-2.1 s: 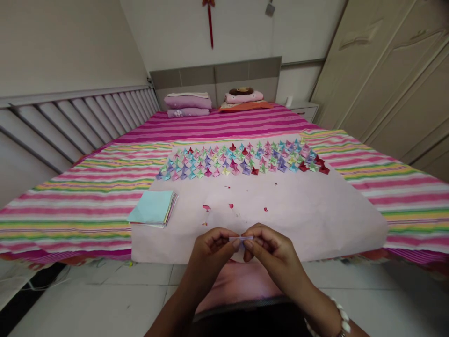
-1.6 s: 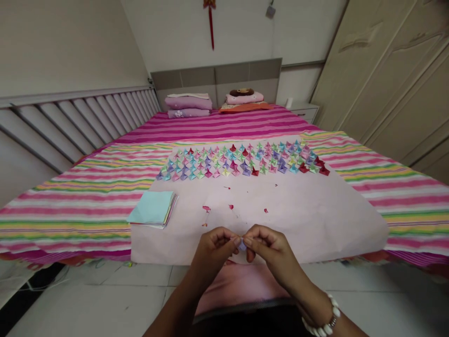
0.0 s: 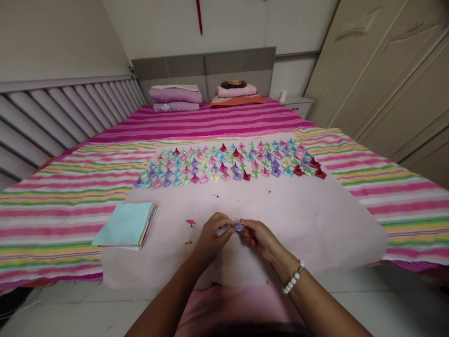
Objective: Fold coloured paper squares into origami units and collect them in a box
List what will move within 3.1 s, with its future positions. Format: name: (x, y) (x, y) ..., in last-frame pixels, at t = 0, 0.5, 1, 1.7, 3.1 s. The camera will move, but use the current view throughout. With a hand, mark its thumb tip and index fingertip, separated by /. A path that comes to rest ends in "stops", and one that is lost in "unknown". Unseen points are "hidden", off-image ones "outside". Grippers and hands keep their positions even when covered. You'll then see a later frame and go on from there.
purple origami unit: (238, 227) (234, 217) (234, 218) (235, 218) hidden
left hand: (233, 228)/(236, 226) (231, 217)/(233, 218) (232, 218)/(234, 219) (225, 219)/(232, 218) (229, 219)/(235, 218)
right hand: (239, 219)/(244, 231) (238, 215)/(237, 214) (238, 216)/(236, 219) (246, 219)/(240, 220) (239, 219)/(234, 221)

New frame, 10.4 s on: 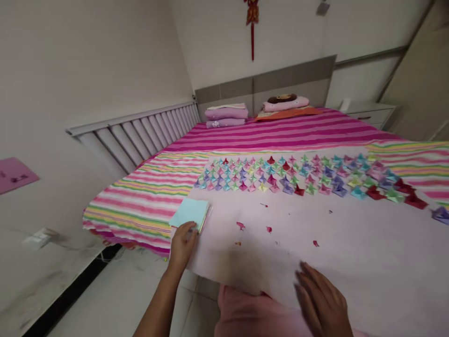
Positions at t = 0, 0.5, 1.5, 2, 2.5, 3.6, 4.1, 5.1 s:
light blue paper square: (192, 213) (192, 213) (191, 214) (192, 215) (192, 214) (239, 234) (285, 271) (281, 254)
left hand: (195, 230)/(197, 225) (188, 226)/(189, 219) (180, 226)/(178, 219) (192, 229)/(189, 217) (190, 225)/(190, 220) (219, 217)/(221, 216) (254, 239)/(262, 235) (259, 242)/(263, 238)
right hand: (301, 291)/(298, 273) (302, 289)/(299, 274) (300, 288)/(298, 274) (300, 288)/(298, 274) (300, 288)/(298, 273) (295, 268)/(291, 246) (297, 265)/(293, 253) (290, 268)/(293, 262)

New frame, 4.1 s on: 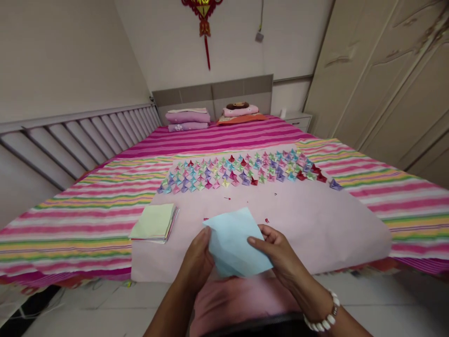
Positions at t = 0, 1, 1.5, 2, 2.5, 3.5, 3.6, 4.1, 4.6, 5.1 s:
light blue paper square: (236, 242) (235, 230) (249, 226) (247, 246) (243, 239) (241, 252) (241, 250) (240, 259) (242, 257) (244, 260)
left hand: (216, 227)/(223, 223) (220, 229)/(224, 226) (233, 251)/(214, 217) (230, 256)/(232, 241) (228, 253)/(231, 251) (232, 243)/(230, 233) (235, 245)/(237, 242) (239, 251)/(238, 260) (245, 258)/(244, 263) (244, 257)/(244, 268)
right hand: (249, 238)/(247, 231) (245, 243)/(248, 238) (262, 232)/(258, 225) (269, 238)/(258, 216) (266, 254)/(262, 242) (252, 251)/(252, 253) (251, 251)/(252, 253) (247, 255)/(249, 260) stops

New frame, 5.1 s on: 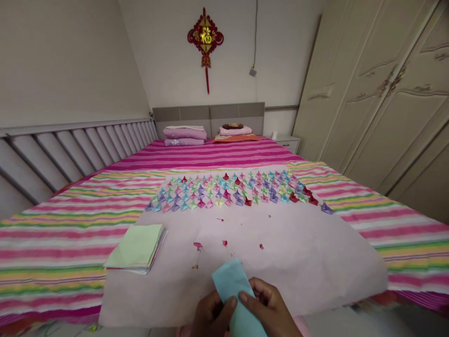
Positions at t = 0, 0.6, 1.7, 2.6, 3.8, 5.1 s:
light blue paper square: (238, 299) (238, 298) (237, 299) (237, 299) (240, 291) (229, 282)
left hand: (238, 295)/(238, 308) (236, 295)/(234, 308) (232, 293)/(232, 309) (232, 293)/(229, 312) (230, 287)/(233, 295) (221, 273)/(230, 280)
right hand: (241, 293)/(242, 301) (241, 294)/(243, 303) (241, 293)/(246, 304) (241, 293)/(245, 303) (255, 272)/(262, 305) (252, 304)/(245, 265)

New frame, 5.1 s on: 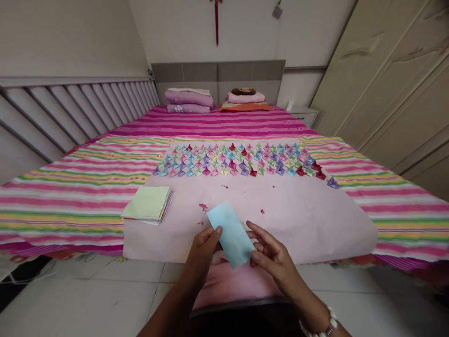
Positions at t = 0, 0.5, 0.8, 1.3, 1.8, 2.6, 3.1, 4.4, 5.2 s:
light blue paper square: (231, 234) (231, 233) (232, 232) (229, 232) (231, 235) (236, 244) (241, 240) (230, 227) (230, 223)
left hand: (224, 227)/(231, 233) (225, 227)/(231, 229) (229, 233)/(233, 229) (228, 230)/(229, 227) (228, 232)/(229, 230) (229, 240)/(236, 237) (220, 226)/(224, 226) (228, 224)/(236, 224) (231, 233)/(233, 226)
right hand: (251, 251)/(247, 222) (248, 256)/(240, 237) (252, 251)/(244, 241) (257, 247)/(248, 235) (258, 248)/(252, 225) (247, 243)/(244, 226) (258, 246)/(245, 246) (250, 252)/(244, 250) (251, 232)/(253, 237)

